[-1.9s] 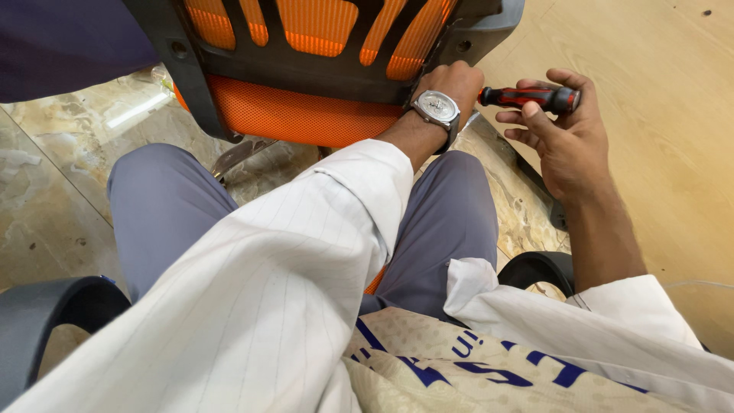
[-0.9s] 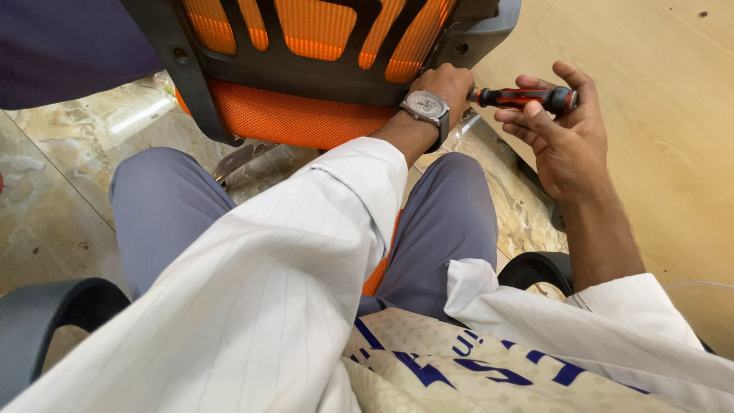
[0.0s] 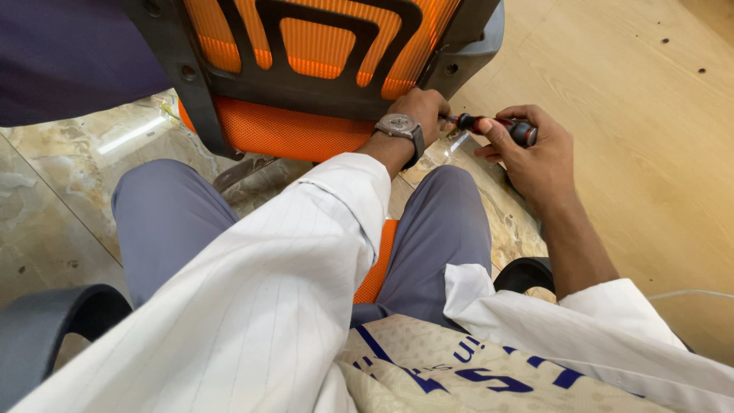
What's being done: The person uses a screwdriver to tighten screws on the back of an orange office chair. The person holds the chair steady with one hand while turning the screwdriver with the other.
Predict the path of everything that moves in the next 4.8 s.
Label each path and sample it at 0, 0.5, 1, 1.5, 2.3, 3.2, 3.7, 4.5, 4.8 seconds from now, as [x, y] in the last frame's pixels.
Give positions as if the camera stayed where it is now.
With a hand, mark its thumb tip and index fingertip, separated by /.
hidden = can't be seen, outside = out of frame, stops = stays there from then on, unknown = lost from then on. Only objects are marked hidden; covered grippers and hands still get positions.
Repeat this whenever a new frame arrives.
red and black screwdriver: [486, 125] [484, 134] [488, 136] [491, 143] [489, 149] [493, 151] [488, 139] [487, 120] [493, 122]
left hand: [444, 124]/[450, 115] [447, 130]/[445, 122] [449, 134]/[441, 129] [453, 143]/[450, 135] [448, 145]/[456, 134] [440, 146]/[442, 140] [447, 139]/[445, 138] [445, 135]/[438, 131] [445, 137]/[440, 133]
right hand: [487, 128]/[498, 122] [479, 142]/[493, 135] [488, 141]/[503, 132] [498, 144]/[502, 145] [497, 149]/[500, 147] [503, 151]/[515, 132] [494, 148]/[498, 140] [493, 129]/[503, 101] [493, 123]/[501, 107]

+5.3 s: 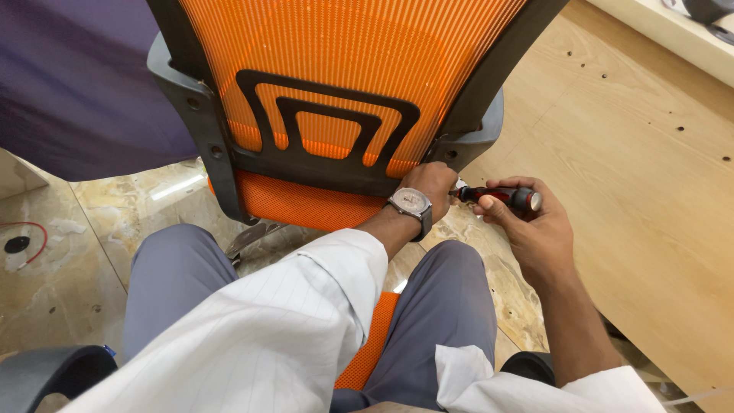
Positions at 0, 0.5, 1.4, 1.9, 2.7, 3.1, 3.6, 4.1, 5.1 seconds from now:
red and black screwdriver: [491, 195] [489, 198] [488, 196] [490, 200] [489, 194] [487, 191] [487, 191] [481, 206] [493, 188]
left hand: [452, 199]/[451, 188] [453, 202]/[453, 195] [450, 196]/[449, 194] [452, 202]/[451, 198] [438, 195]/[453, 194] [436, 193]/[450, 191] [436, 192]/[447, 191] [444, 201]/[449, 194] [456, 193]/[451, 188]
right hand: [487, 195]/[496, 181] [487, 202]/[487, 183] [486, 207]/[505, 184] [486, 208]/[497, 191] [493, 203]/[500, 181] [492, 201]/[505, 173] [489, 200]/[500, 172] [468, 220]/[484, 188] [493, 191]/[499, 170]

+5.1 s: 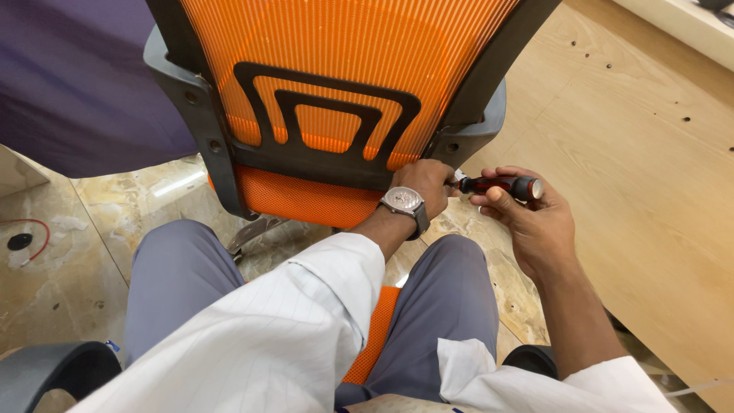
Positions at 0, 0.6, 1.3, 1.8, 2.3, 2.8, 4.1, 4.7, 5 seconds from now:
right hand: [494, 188]/[500, 166] [491, 189]/[508, 174] [503, 195]/[514, 166] [501, 192]/[510, 163] [510, 191]/[521, 165] [510, 192]/[520, 169] [497, 187]/[514, 183] [493, 188]/[510, 178] [502, 190]/[512, 168]

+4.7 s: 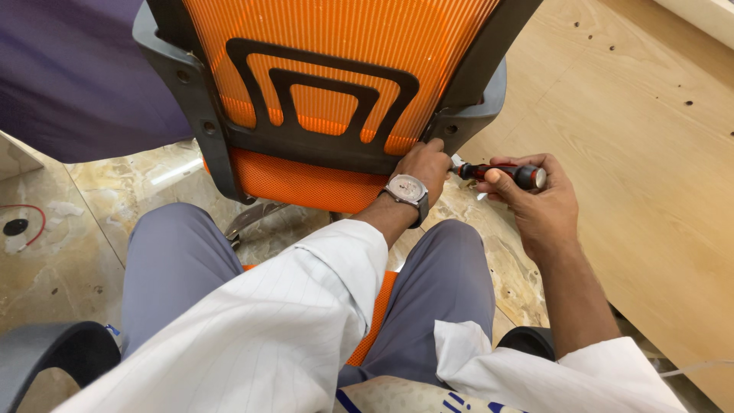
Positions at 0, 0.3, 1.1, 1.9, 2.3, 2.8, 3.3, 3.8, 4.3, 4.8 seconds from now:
right hand: [495, 171]/[512, 162] [504, 173]/[514, 151] [499, 179]/[512, 147] [492, 173]/[512, 158] [490, 172]/[505, 163] [494, 170]/[506, 160] [501, 170]/[511, 156] [507, 170]/[514, 153] stops

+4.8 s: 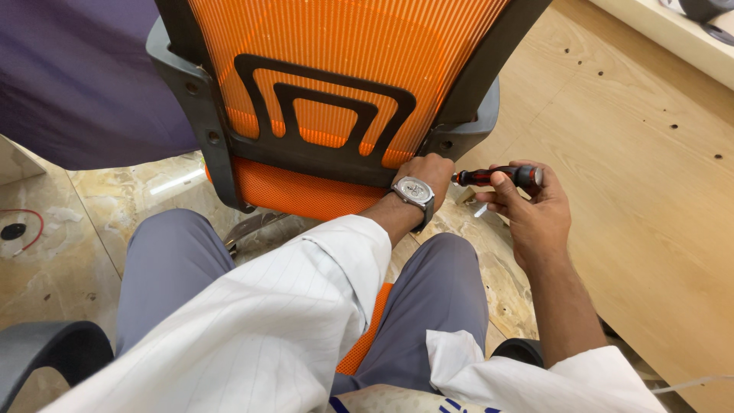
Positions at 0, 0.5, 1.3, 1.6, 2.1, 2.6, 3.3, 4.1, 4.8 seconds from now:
red and black screwdriver: [492, 177] [493, 181] [491, 179] [491, 178] [488, 177] [486, 177] [476, 177] [483, 179] [483, 183]
left hand: [437, 178]/[439, 179] [439, 178]/[441, 179] [443, 178]/[445, 175] [441, 182]/[444, 176] [438, 180]/[443, 174] [441, 176]/[443, 174] [431, 181]/[437, 176] [439, 195]/[436, 182] [433, 196]/[438, 181]
right hand: [500, 175]/[512, 166] [502, 179]/[515, 164] [496, 183]/[509, 160] [497, 178]/[508, 170] [496, 178]/[506, 166] [487, 182]/[495, 160] [477, 186]/[495, 164] [482, 180]/[489, 167] [478, 185]/[484, 172]

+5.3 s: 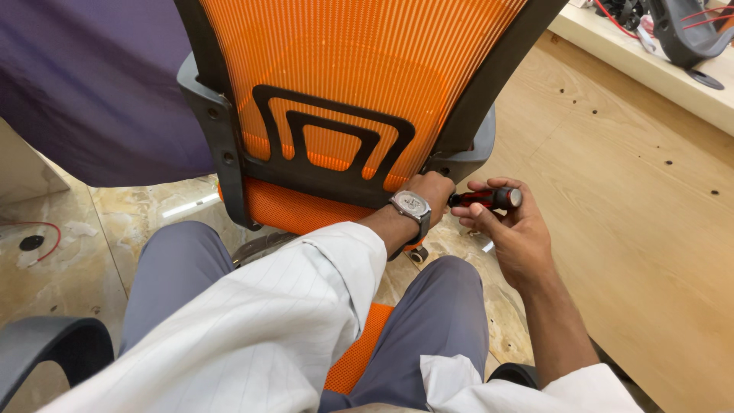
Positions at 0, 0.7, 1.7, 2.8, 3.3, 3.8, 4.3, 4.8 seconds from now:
right hand: [479, 207]/[491, 185] [486, 207]/[499, 191] [477, 208]/[492, 189] [467, 208]/[491, 199] [471, 207]/[482, 196] [467, 213]/[472, 192] [472, 215]/[474, 183] [474, 210]/[479, 185]

